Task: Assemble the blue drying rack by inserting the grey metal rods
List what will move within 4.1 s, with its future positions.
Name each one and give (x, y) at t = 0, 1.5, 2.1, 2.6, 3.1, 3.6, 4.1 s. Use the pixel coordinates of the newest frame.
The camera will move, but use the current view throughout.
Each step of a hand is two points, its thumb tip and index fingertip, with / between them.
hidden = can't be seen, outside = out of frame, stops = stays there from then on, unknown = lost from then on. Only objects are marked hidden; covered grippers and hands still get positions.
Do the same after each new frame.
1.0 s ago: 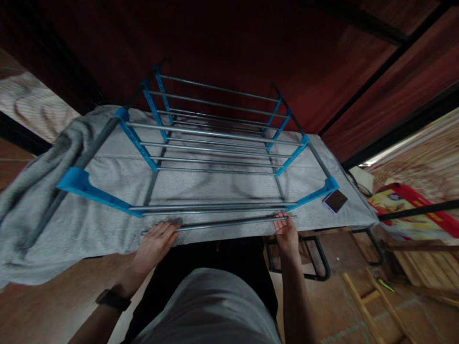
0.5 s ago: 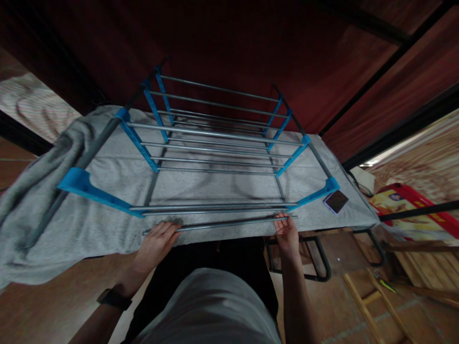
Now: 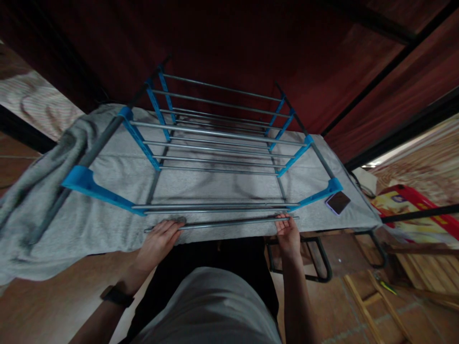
grey metal rod: (223, 223) (231, 224) (234, 225) (233, 226) (230, 226) (223, 223) (217, 219)
left hand: (181, 233)/(184, 226) (189, 233)/(199, 226) (193, 233)/(204, 226) (196, 233)/(206, 228) (196, 234)/(203, 227) (168, 234)/(172, 226) (147, 225)/(141, 217)

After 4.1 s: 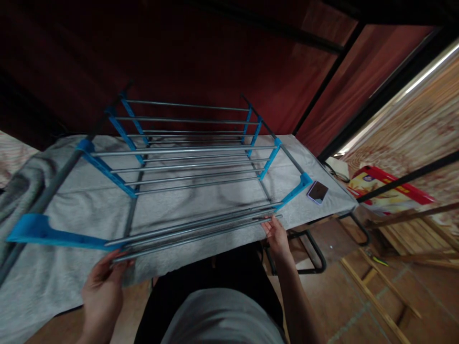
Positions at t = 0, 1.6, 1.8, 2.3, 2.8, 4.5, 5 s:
grey metal rod: (205, 236) (216, 237) (216, 237) (216, 237) (215, 236) (210, 235) (217, 239)
left hand: (127, 261)/(119, 254) (158, 252)/(153, 255) (159, 252)/(154, 255) (161, 253)/(155, 257) (168, 251)/(162, 254) unknown

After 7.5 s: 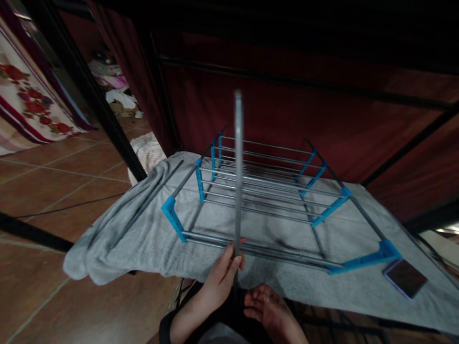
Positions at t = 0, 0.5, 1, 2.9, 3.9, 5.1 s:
grey metal rod: (238, 186) (345, 219) (269, 268) stops
left hand: (239, 257)/(245, 244) (266, 261)/(273, 252) (250, 270)/(254, 268) (217, 264)/(219, 262) (202, 258)/(207, 256) (200, 250)/(196, 252)
right hand: (263, 297)/(256, 299) (308, 273)/(303, 265) (322, 271)/(318, 265) unknown

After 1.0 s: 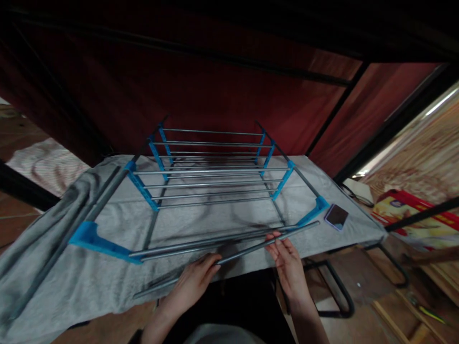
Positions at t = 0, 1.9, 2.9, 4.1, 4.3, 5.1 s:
left hand: (218, 266)/(223, 261) (185, 273)/(188, 270) (166, 274)/(173, 269) (160, 267)/(156, 271) (162, 269)/(156, 268) (163, 268)/(159, 268)

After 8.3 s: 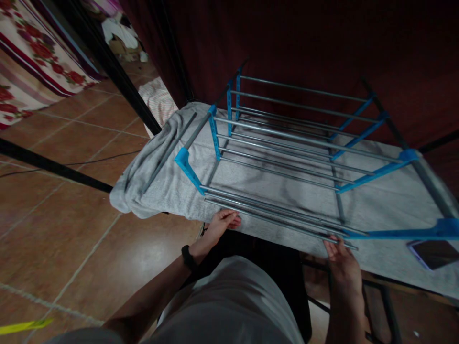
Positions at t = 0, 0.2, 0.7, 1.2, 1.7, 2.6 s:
left hand: (239, 214)/(238, 217) (239, 217)/(240, 220) (237, 221)/(244, 216) (241, 220)/(247, 217) (238, 220)/(248, 219) (238, 223)/(244, 221)

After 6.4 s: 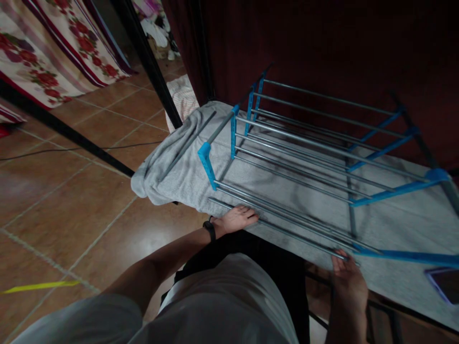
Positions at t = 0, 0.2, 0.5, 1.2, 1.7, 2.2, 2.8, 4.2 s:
grey metal rod: (277, 228) (277, 228) (272, 224) (266, 218) (269, 219) (271, 220) (273, 222) (276, 222)

